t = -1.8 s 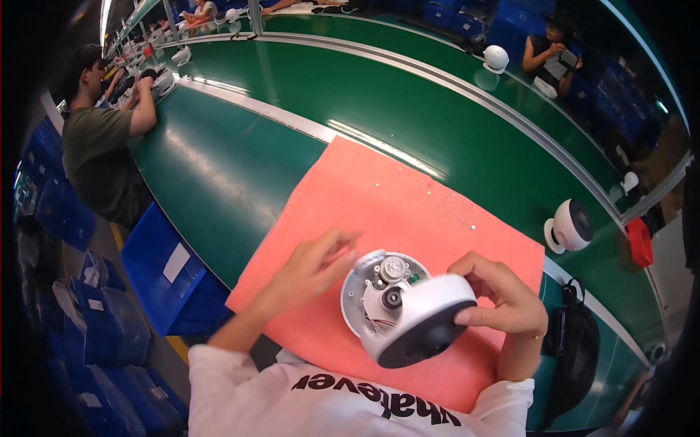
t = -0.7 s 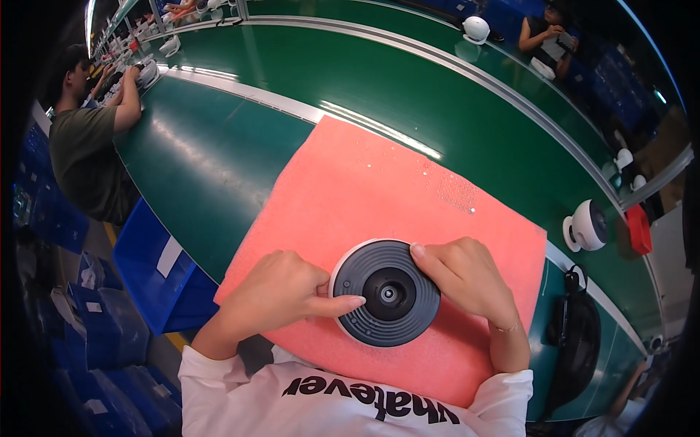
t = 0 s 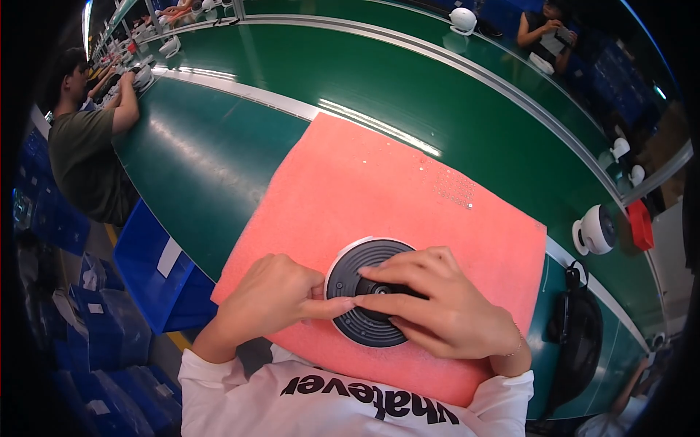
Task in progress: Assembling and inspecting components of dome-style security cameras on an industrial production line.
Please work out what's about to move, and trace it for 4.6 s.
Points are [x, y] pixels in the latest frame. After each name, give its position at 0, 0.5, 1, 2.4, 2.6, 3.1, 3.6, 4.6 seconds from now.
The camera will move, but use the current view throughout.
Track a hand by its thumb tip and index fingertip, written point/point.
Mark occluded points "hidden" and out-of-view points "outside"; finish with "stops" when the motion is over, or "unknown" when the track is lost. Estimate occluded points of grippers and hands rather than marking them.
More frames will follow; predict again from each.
white dome camera with black face: [378, 292] [374, 284] [383, 271] [550, 166] [630, 227] stops
left hand: [348, 306]/[308, 306] [340, 297]/[299, 299] [369, 317]/[358, 246] [433, 225]/[443, 204] [433, 227]/[445, 210] [435, 225]/[443, 209] [437, 222]/[448, 206] [437, 218]/[450, 202]
right hand: [391, 326]/[369, 293] [387, 316]/[371, 280] [383, 296]/[404, 238] [540, 172]/[526, 176] [527, 172]/[516, 174] [450, 192]/[447, 190] [536, 230]/[539, 223] [551, 247]/[552, 246]

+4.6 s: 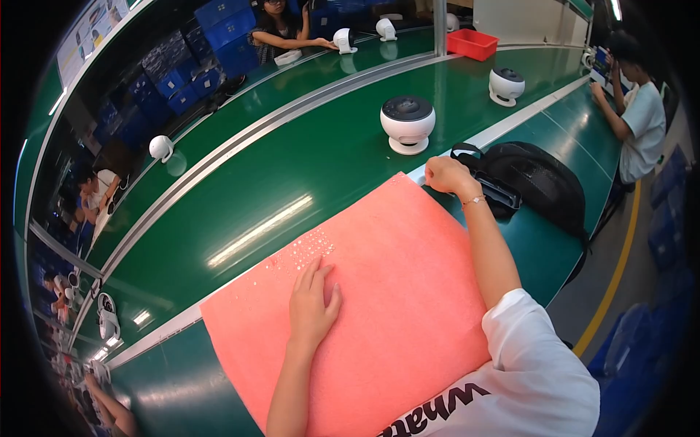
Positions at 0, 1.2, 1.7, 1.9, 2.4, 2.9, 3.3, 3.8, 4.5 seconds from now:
right hand: [431, 179]/[432, 177] [425, 172]/[421, 172] [419, 173]/[416, 173] [417, 175]/[415, 174] [425, 169]/[424, 169] [432, 173]/[432, 170] [425, 178]/[426, 176] [424, 179]/[424, 177] [432, 175]/[433, 173]

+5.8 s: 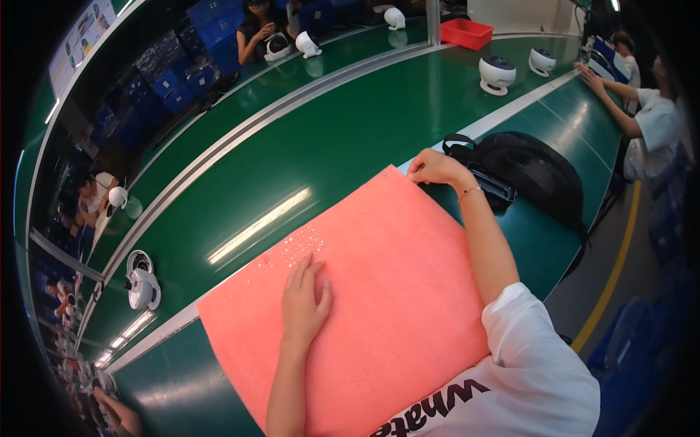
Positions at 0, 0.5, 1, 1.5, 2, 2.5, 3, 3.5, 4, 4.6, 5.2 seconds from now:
white dome camera with black face: [142, 282] [142, 282] [142, 282] [142, 282] [142, 282] [142, 282] [142, 282] [142, 282] [177, 248] [197, 247] [139, 312]
right hand: [411, 180]/[414, 181] [414, 177]/[415, 177] [412, 179]/[416, 180] [409, 178]/[410, 182] [410, 182]/[408, 185] [415, 180]/[418, 181] [410, 182]/[412, 184] [411, 181]/[416, 185] [415, 188]/[415, 188] [324, 238]/[281, 212] [319, 247]/[301, 250]

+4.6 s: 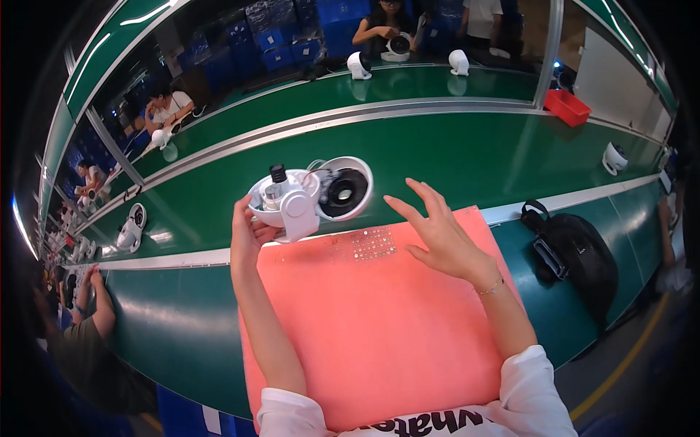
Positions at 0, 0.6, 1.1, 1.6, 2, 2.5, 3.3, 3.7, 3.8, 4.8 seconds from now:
white dome camera with black face: [306, 199] [303, 223] [302, 366] [226, 375] [207, 396] [195, 410] [228, 406] outside outside [361, 211]
left hand: [243, 195]/[266, 205] [239, 194]/[271, 192] [386, 306]/[398, 304] [309, 334]/[311, 330] [342, 365]/[320, 358] [336, 367]/[302, 370] [324, 368]/[324, 341] [331, 383]/[284, 308] [315, 369]/[276, 290] [323, 214]/[321, 207]
right hand: [415, 243]/[393, 204] [419, 247]/[409, 243] [374, 328]/[359, 296] [357, 317]/[362, 294] [354, 314]/[375, 300] [342, 327]/[356, 304] [330, 327]/[334, 306] [319, 376]/[320, 274] [321, 361]/[323, 251] [371, 211]/[358, 215]

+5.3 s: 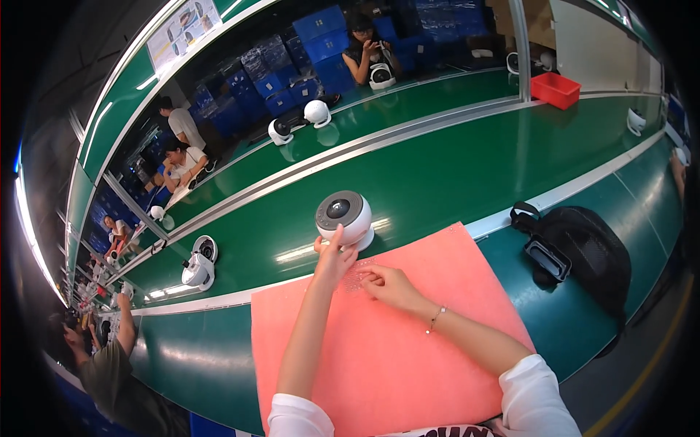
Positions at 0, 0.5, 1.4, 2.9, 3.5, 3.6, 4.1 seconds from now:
white dome camera with black face: [345, 221] [324, 226] stops
white dome camera with black face: [199, 264] [199, 264] [199, 264] [199, 264] [216, 255] [216, 256] [182, 288]
left hand: [343, 229]/[325, 234] [361, 305]/[366, 289] [363, 332]/[364, 312] [314, 303]/[312, 290] [212, 267]/[215, 267] [208, 265]/[213, 265] [207, 256]/[231, 248]
right hand: [363, 288]/[358, 272] [363, 318]/[357, 310] [469, 248]/[469, 245] [470, 254]/[472, 253] [471, 243]/[473, 235] [439, 236]/[440, 225] [325, 294]/[294, 281]

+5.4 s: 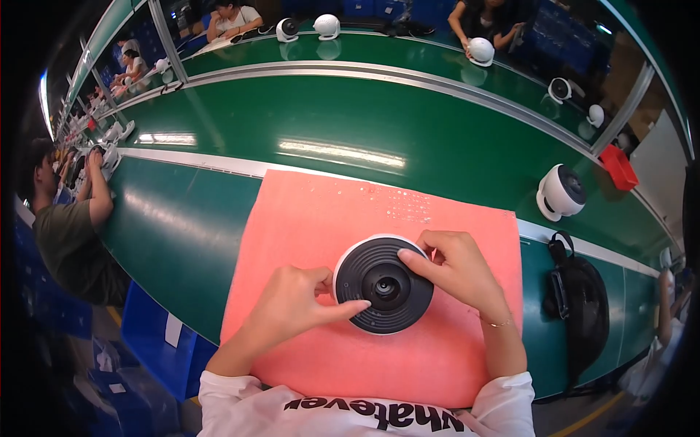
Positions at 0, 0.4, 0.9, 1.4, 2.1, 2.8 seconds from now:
white dome camera with black face: [383, 284] [385, 292] [379, 291] [362, 283] [346, 254] [397, 164]
left hand: [361, 306]/[333, 291] [358, 298]/[315, 298] [345, 295]/[307, 294] [340, 293]/[298, 291] [324, 312]/[318, 211] [303, 153]/[342, 134]
right hand: [403, 255]/[422, 264] [394, 265]/[419, 253] [377, 309]/[349, 285] [360, 302]/[355, 266] [334, 317]/[372, 213] [361, 224]/[426, 148]

